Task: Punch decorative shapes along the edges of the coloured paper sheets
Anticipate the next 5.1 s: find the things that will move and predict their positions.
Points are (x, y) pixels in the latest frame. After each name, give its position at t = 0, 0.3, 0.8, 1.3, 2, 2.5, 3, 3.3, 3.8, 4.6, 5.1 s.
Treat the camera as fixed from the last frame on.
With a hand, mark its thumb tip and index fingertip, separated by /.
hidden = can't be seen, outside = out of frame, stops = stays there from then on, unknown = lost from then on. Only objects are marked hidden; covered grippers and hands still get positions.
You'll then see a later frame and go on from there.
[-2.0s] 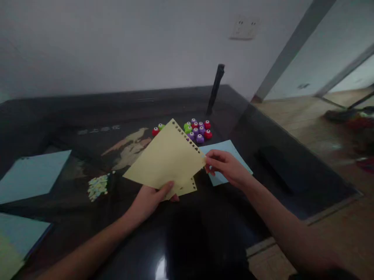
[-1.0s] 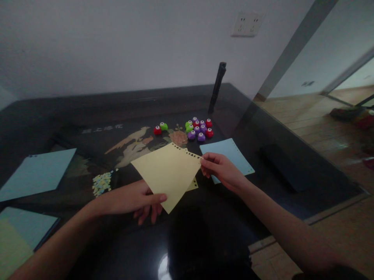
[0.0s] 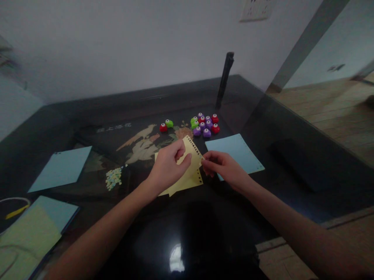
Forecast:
yellow paper sheet with punched edge: (184, 168) (180, 162) (179, 163) (179, 164) (180, 160) (180, 160) (184, 159) (199, 143) (251, 124) (253, 135) (239, 140)
left hand: (189, 155)/(180, 160) (200, 165)/(193, 171) (197, 167)/(197, 171) (197, 168)/(197, 171) (197, 167)/(195, 171) (197, 165)/(197, 168) (193, 161)/(194, 165) (199, 164)/(199, 167) (200, 161)/(200, 164) (220, 167)/(222, 176) (208, 153)/(217, 160)
right hand: (198, 162)/(202, 165) (199, 163)/(201, 165) (198, 166)/(200, 167) (200, 166)/(201, 168) (199, 166)/(201, 168) (200, 163)/(201, 165) (204, 155)/(206, 158) (221, 144)/(222, 147) (290, 128)/(291, 130) (289, 132)/(288, 135) (275, 136)/(274, 140)

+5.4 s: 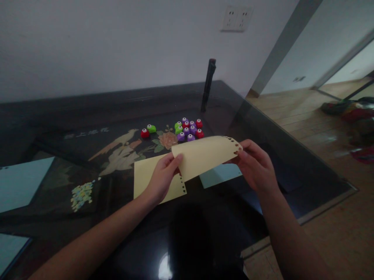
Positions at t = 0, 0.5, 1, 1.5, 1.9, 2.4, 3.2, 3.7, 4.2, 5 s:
yellow paper sheet with punched edge: (206, 155) (203, 154) (214, 156) (214, 161) (214, 161) (214, 163) (213, 163) (212, 163) (210, 173) (210, 173)
left hand: (182, 153)/(187, 156) (188, 162)/(192, 161) (197, 173)/(198, 172) (201, 193)/(207, 183) (200, 195)/(206, 185) unknown
right hand: (238, 150)/(236, 153) (225, 152)/(226, 154) (233, 150)/(235, 148) (230, 152)/(233, 152) (230, 155)/(234, 153) (229, 156)/(233, 156) (228, 157)/(231, 157) (230, 157)/(232, 152) (231, 151)/(230, 151) (174, 161)/(171, 151)

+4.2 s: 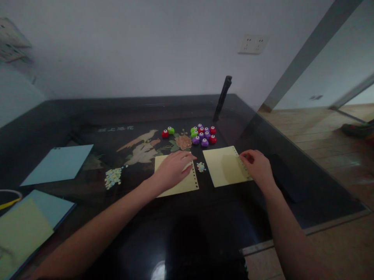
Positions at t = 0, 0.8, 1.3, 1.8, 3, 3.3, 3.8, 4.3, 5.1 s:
yellow paper sheet with punched edge: (176, 174) (176, 174) (174, 173) (174, 158) (179, 165) (193, 158) (211, 142) (208, 142) (207, 140)
green craft punch: (171, 131) (171, 131) (171, 131) (171, 131) (171, 131) (171, 131) (175, 129) (180, 127) (202, 168)
left hand: (191, 166)/(196, 160) (164, 168)/(162, 155) (164, 169)/(161, 156) (162, 162)/(166, 162) (173, 177)/(176, 174) (171, 155)/(172, 162) unknown
right hand: (242, 157)/(240, 158) (188, 161)/(186, 152) (187, 160)/(188, 157) (190, 145)/(192, 142) (196, 165)/(194, 165) (206, 164)/(204, 163) (218, 155)/(217, 153) (216, 156)/(215, 154) (214, 155)/(215, 154)

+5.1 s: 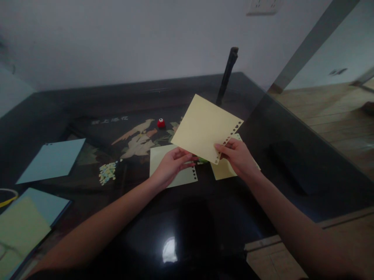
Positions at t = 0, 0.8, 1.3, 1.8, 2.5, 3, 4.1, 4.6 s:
yellow paper sheet with punched edge: (206, 128) (221, 117) (218, 118) (212, 124) (215, 122) (217, 117) (202, 127) (202, 127)
green craft punch: (202, 159) (206, 150) (201, 151) (200, 160) (199, 160) (201, 160) (204, 162) (204, 163)
left hand: (192, 155)/(190, 156) (210, 154)/(208, 146) (204, 155)/(204, 146) (205, 168)/(201, 158) (204, 164)/(203, 156) (205, 166)/(201, 156) (208, 166)/(206, 162) (208, 167)/(206, 163)
right hand: (216, 144)/(217, 144) (226, 136)/(226, 135) (223, 138)/(225, 138) (217, 143)/(220, 144) (213, 145)/(215, 146) (214, 145)/(215, 149) (208, 150)/(210, 151) (207, 152)/(208, 151)

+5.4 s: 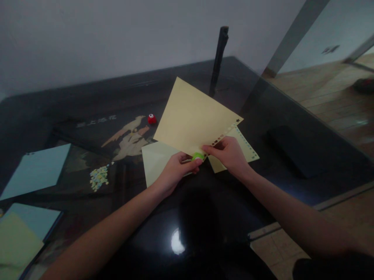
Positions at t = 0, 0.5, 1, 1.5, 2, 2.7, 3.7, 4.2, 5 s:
yellow paper sheet with punched edge: (194, 119) (195, 118) (195, 119) (196, 120) (196, 119) (196, 120) (196, 128) (200, 120) (217, 103)
left hand: (204, 160)/(200, 160) (204, 160)/(201, 156) (204, 160)/(201, 156) (205, 160)/(200, 158) (204, 160)/(201, 157) (204, 160)/(200, 157) (203, 160)/(202, 161) (203, 162)/(201, 158) (196, 164)/(200, 148)
right hand: (201, 147)/(200, 146) (201, 148)/(201, 146) (200, 149)/(200, 147) (200, 148)/(201, 149) (200, 149)/(201, 149) (200, 149)/(201, 149) (199, 151)/(201, 148) (201, 149)/(202, 146) (212, 133)/(210, 136)

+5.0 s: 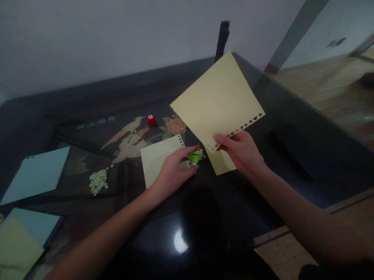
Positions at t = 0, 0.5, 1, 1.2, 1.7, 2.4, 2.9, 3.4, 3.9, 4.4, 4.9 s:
yellow paper sheet with punched edge: (218, 103) (220, 100) (244, 88) (243, 88) (239, 92) (219, 104) (197, 129) (202, 132) (228, 136) (232, 147) (231, 148)
green craft punch: (193, 158) (188, 154) (187, 157) (186, 155) (181, 124) (180, 116) stops
left hand: (197, 167)/(201, 150) (193, 158)/(195, 148) (193, 159)/(191, 159) (192, 157)/(191, 153) (181, 122)/(182, 124) (171, 107)/(175, 113) (169, 115)/(174, 116) (178, 129)/(178, 121) (203, 133)/(196, 116) (209, 143)/(207, 138) (207, 144)/(207, 141)
right hand: (213, 135)/(211, 137) (214, 134)/(214, 136) (231, 121)/(232, 122) (234, 119)/(234, 120) (233, 119)/(232, 119) (224, 127)/(222, 128) (210, 145)/(209, 146) (221, 133)/(218, 128) (243, 126)/(242, 118) (242, 139)/(245, 132) (240, 141)/(243, 135)

